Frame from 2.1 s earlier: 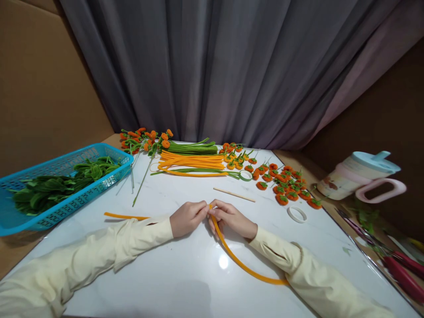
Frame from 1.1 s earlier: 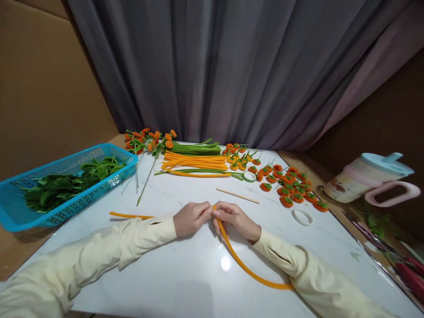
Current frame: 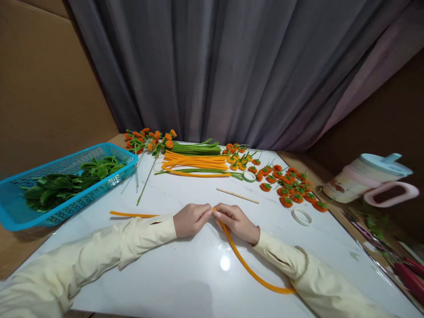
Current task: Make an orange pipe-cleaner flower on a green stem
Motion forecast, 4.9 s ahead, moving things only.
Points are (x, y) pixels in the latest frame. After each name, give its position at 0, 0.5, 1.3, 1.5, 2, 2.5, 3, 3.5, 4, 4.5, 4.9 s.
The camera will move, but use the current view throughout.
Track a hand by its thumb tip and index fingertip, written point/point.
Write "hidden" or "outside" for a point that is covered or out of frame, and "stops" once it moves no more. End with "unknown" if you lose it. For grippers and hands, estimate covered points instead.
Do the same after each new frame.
orange pipe cleaner: (152, 216) (157, 215) (158, 215) (158, 215) (161, 214) stops
orange pipe cleaner: (244, 264) (246, 266) (249, 264) (250, 266) (252, 270) (241, 261) stops
right hand: (214, 211)/(214, 221) (219, 222)/(214, 221) (217, 217)/(214, 215) (218, 218)/(213, 211) (218, 220)/(212, 210) (214, 211)/(214, 218) (213, 213)/(217, 223) stops

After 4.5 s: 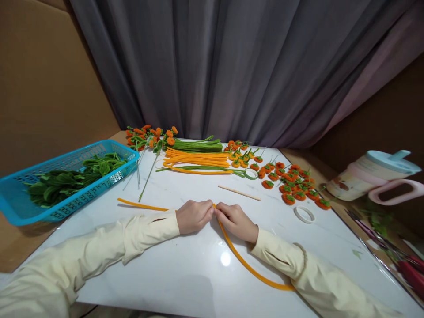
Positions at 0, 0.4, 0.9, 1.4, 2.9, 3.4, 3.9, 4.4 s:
left hand: (212, 209)/(209, 214) (213, 209)/(209, 215) (212, 209)/(209, 215) (212, 209)/(208, 216) (212, 208)/(210, 215) (214, 205)/(214, 205) (213, 205)/(213, 210) (212, 204)/(217, 206)

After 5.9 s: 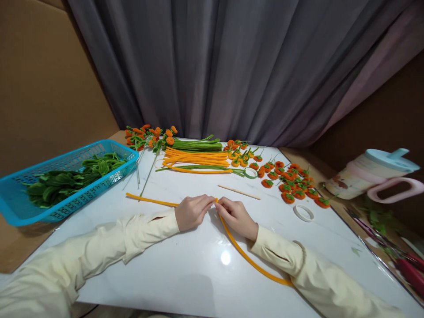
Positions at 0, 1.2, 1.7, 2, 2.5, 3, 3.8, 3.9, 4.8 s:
right hand: (217, 204)/(220, 213) (216, 207)/(220, 215) (216, 205)/(219, 213) (216, 206)/(218, 215) (216, 206)/(217, 212) (216, 208)/(214, 210) (216, 210)/(213, 204) (216, 210)/(212, 203) (216, 205)/(220, 206)

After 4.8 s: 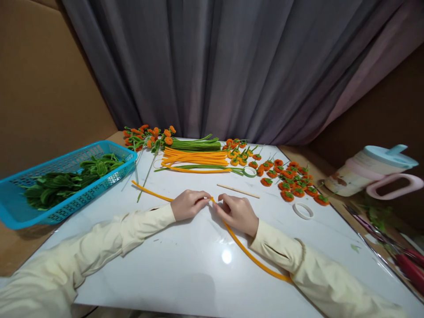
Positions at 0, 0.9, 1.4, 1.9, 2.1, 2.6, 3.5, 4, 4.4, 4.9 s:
orange pipe cleaner: (170, 200) (170, 198) (169, 191) (168, 188) (168, 189) (169, 191) (171, 190) (157, 197) (144, 206) (164, 193)
orange pipe cleaner: (244, 250) (244, 255) (244, 257) (246, 256) (247, 255) (246, 257) (250, 254) (247, 257) (248, 258) (248, 255)
left hand: (208, 200)/(212, 201) (205, 207)/(213, 204) (195, 212)/(208, 210) (193, 210)/(204, 214) (193, 211)/(206, 215) (205, 210)/(209, 211) (204, 208)/(206, 209) (209, 211)/(207, 210) (209, 211)/(205, 213) (199, 204)/(207, 207)
right hand: (215, 205)/(219, 205) (215, 207)/(217, 210) (214, 210)/(217, 213) (212, 214)/(216, 214) (212, 214)/(215, 214) (214, 213)/(212, 213) (215, 207)/(213, 208) (214, 211)/(212, 212) (215, 211)/(213, 214) (215, 208)/(211, 207)

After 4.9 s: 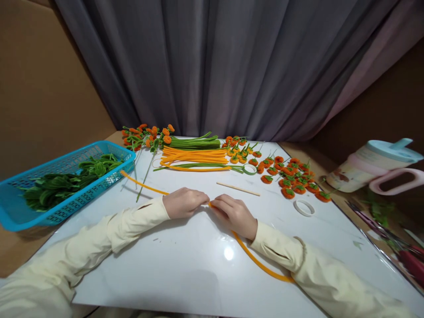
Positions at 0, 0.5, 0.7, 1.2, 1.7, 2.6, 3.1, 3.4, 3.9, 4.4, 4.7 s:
left hand: (199, 203)/(206, 205) (200, 204)/(208, 206) (201, 206)/(207, 207) stops
right hand: (214, 207)/(210, 205) (217, 207)/(212, 209) (217, 209)/(213, 213) (217, 210)/(213, 215) (218, 210)/(214, 215) (213, 208)/(214, 214) (219, 213)/(213, 217) (213, 205)/(213, 209) stops

